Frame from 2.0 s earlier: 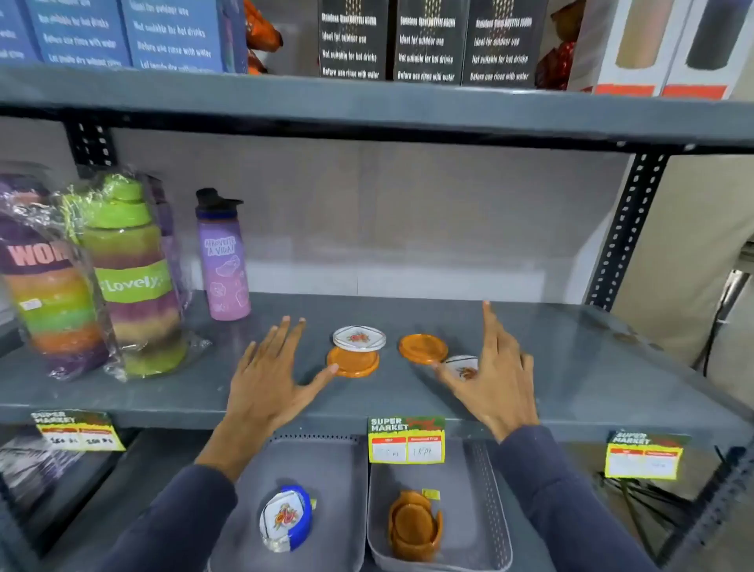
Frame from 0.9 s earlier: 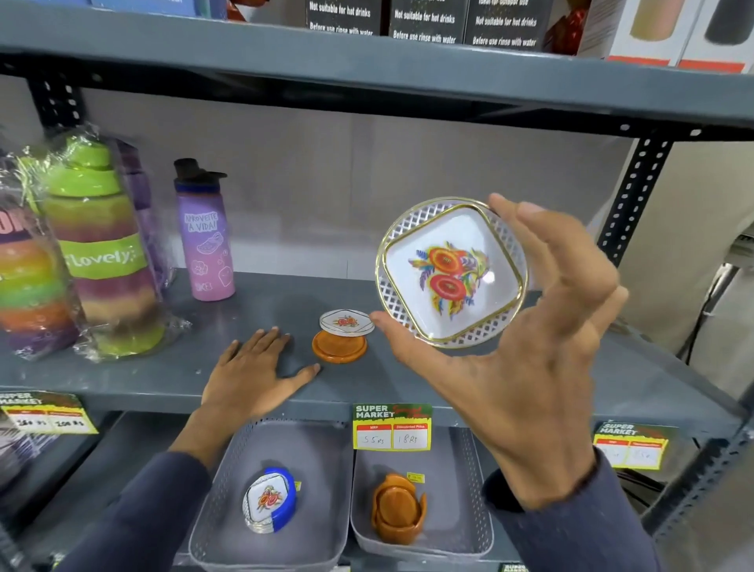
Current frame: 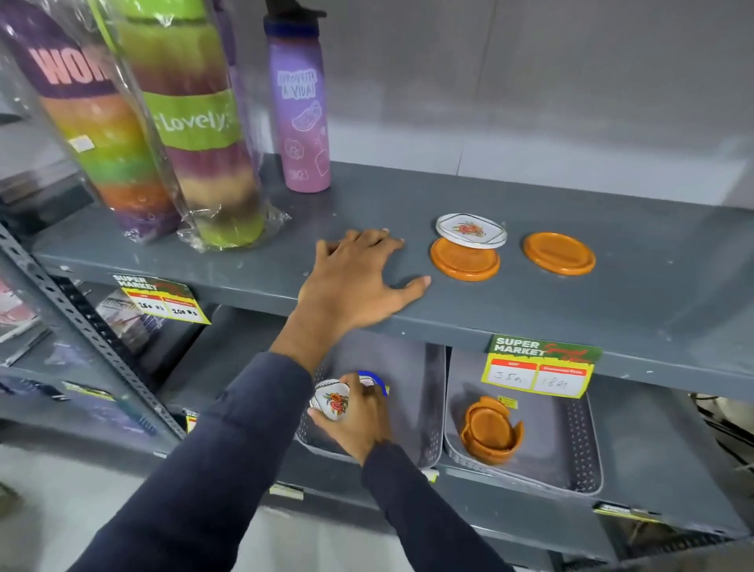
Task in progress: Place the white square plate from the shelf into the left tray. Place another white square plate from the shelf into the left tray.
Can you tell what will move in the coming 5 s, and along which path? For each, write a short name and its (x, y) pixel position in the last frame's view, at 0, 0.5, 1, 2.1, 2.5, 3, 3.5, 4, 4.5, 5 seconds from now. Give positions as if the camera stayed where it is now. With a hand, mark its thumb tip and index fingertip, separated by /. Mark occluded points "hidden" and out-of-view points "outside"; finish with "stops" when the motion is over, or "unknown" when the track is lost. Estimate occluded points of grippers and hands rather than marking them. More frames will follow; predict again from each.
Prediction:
white floral square plate: (333, 400) (342, 399) (354, 393) (361, 400) (361, 400) (361, 400) (361, 400) (361, 400) hidden hidden
white floral square plate: (471, 230) (471, 230) (471, 230) (471, 230) (471, 230) (467, 212) (504, 114) (391, 361) (335, 395) (339, 394)
left hand: (426, 278)/(402, 240) (427, 279)/(402, 240) (427, 278)/(402, 240) (422, 276)/(403, 239) (419, 272)/(402, 239) (419, 271)/(401, 238) (418, 277)/(400, 254) (410, 277)/(397, 247) (405, 268)/(395, 241) (406, 269)/(394, 241)
right hand: (309, 414)/(340, 388) (325, 411)/(349, 388) (342, 410)/(360, 384) (461, 235)/(510, 185) (444, 228)/(498, 180) (440, 230)/(500, 193) (441, 212)/(618, 120) (363, 414)/(432, 354) (319, 412)/(347, 399) (323, 413)/(332, 380)

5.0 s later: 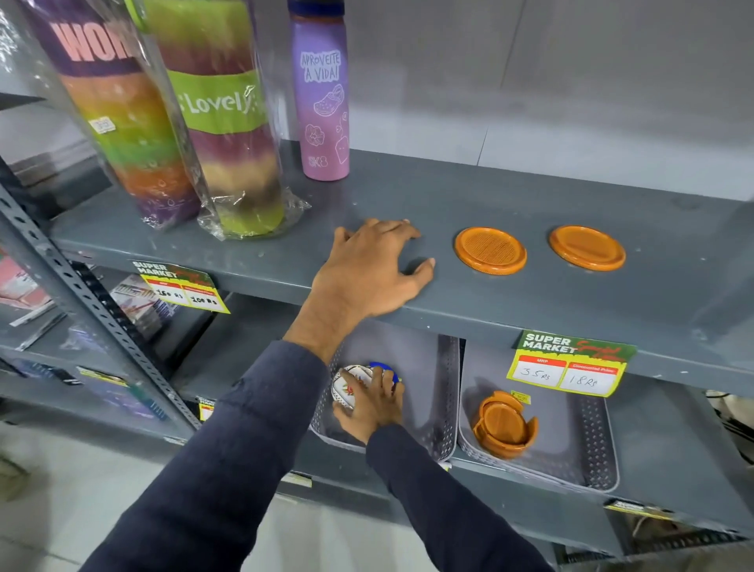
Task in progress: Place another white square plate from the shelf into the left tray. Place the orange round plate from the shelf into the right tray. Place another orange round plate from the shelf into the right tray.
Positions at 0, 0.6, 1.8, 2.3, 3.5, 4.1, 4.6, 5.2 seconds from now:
white floral square plate: (352, 386) (368, 384) (381, 388) stops
orange round plate: (490, 250) (490, 250) (490, 250) (537, 211) (514, 425) (505, 415) (510, 417) (608, 468)
right hand: (337, 404)/(345, 371) (358, 407)/(360, 369) (462, 244)/(526, 186) (484, 230)/(584, 151) (484, 436)/(531, 406) (484, 422)/(526, 399) (491, 427)/(527, 403) (689, 360)/outside

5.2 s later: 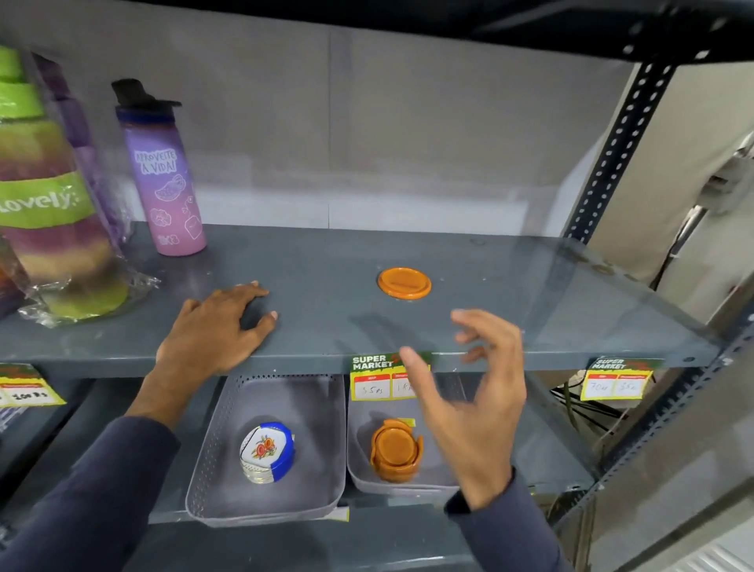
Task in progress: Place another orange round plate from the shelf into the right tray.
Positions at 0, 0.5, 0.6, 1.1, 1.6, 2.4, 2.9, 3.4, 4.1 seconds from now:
orange round plate: (404, 282) (404, 282) (401, 280) (418, 219) (423, 306) (398, 446) (393, 442) (386, 439) (374, 439)
right hand: (411, 349)/(456, 319) (379, 286)/(425, 248) (377, 287)/(420, 253) (374, 275)/(468, 199) (376, 348)/(466, 267) (380, 464)/(419, 426) (378, 457)/(412, 423) (374, 460)/(399, 422) (232, 473)/(249, 415)

